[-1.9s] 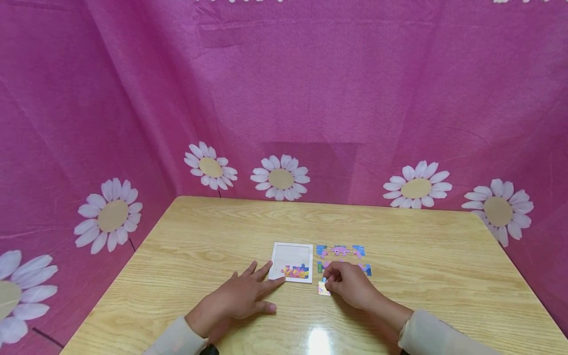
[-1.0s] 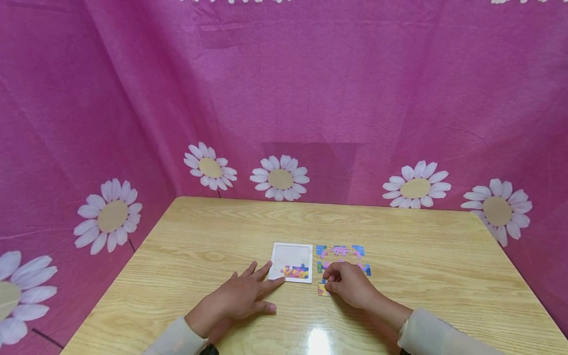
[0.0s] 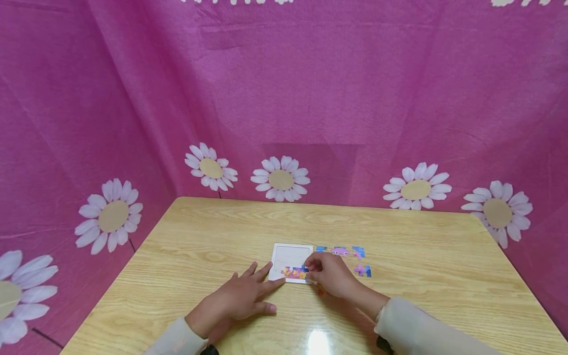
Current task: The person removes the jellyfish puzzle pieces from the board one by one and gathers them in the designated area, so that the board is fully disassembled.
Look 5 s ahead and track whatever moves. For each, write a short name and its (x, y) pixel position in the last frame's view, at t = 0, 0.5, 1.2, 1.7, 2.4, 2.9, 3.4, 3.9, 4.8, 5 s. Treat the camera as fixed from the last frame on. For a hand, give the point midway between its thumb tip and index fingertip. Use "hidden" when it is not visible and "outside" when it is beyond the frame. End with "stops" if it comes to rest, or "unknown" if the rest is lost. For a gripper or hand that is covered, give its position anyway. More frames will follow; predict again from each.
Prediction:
yellow and pink edge puzzle piece: (290, 272) (290, 272) (291, 272) (290, 270) (290, 271) (290, 270) (290, 271) (293, 270) (311, 274) (317, 275)
right hand: (309, 268) (297, 263) (297, 269) (297, 269) (296, 267) (293, 266) (292, 265) (294, 262) (314, 266) (319, 268)

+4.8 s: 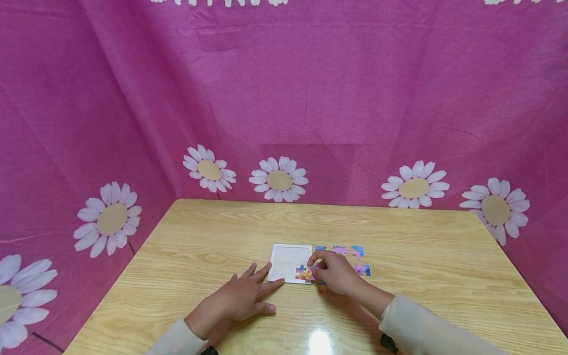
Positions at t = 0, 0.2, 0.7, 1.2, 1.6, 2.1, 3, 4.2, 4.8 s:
yellow and pink edge puzzle piece: (310, 274) (316, 275) (333, 282) (341, 287) (343, 288) (343, 290) (344, 291) hidden hidden
right hand: (312, 266) (318, 267) (335, 274) (343, 278) (344, 282) (344, 282) (346, 282) (321, 267) (306, 264)

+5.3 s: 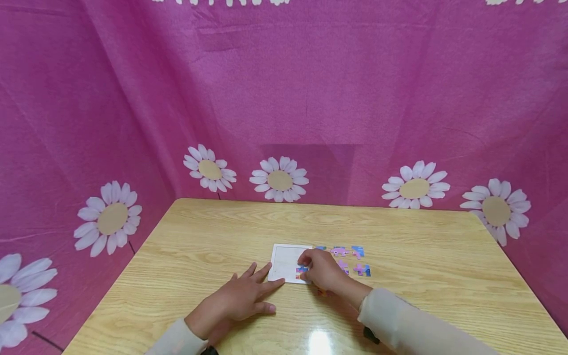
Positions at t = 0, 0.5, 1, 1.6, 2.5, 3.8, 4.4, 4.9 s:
blue and yellow corner puzzle piece: (302, 273) (302, 273) (301, 272) (301, 271) (303, 272) (320, 272) (337, 276) (349, 280)
right hand: (302, 268) (303, 269) (304, 271) (301, 265) (303, 265) (320, 261) (335, 264) (347, 271)

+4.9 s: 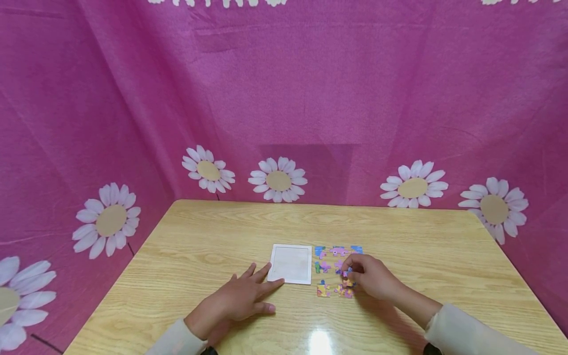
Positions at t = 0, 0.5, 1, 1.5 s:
blue and yellow corner puzzle piece: (348, 280) (365, 287) (365, 290) hidden
right hand: (345, 270) (359, 278) (361, 283) unknown

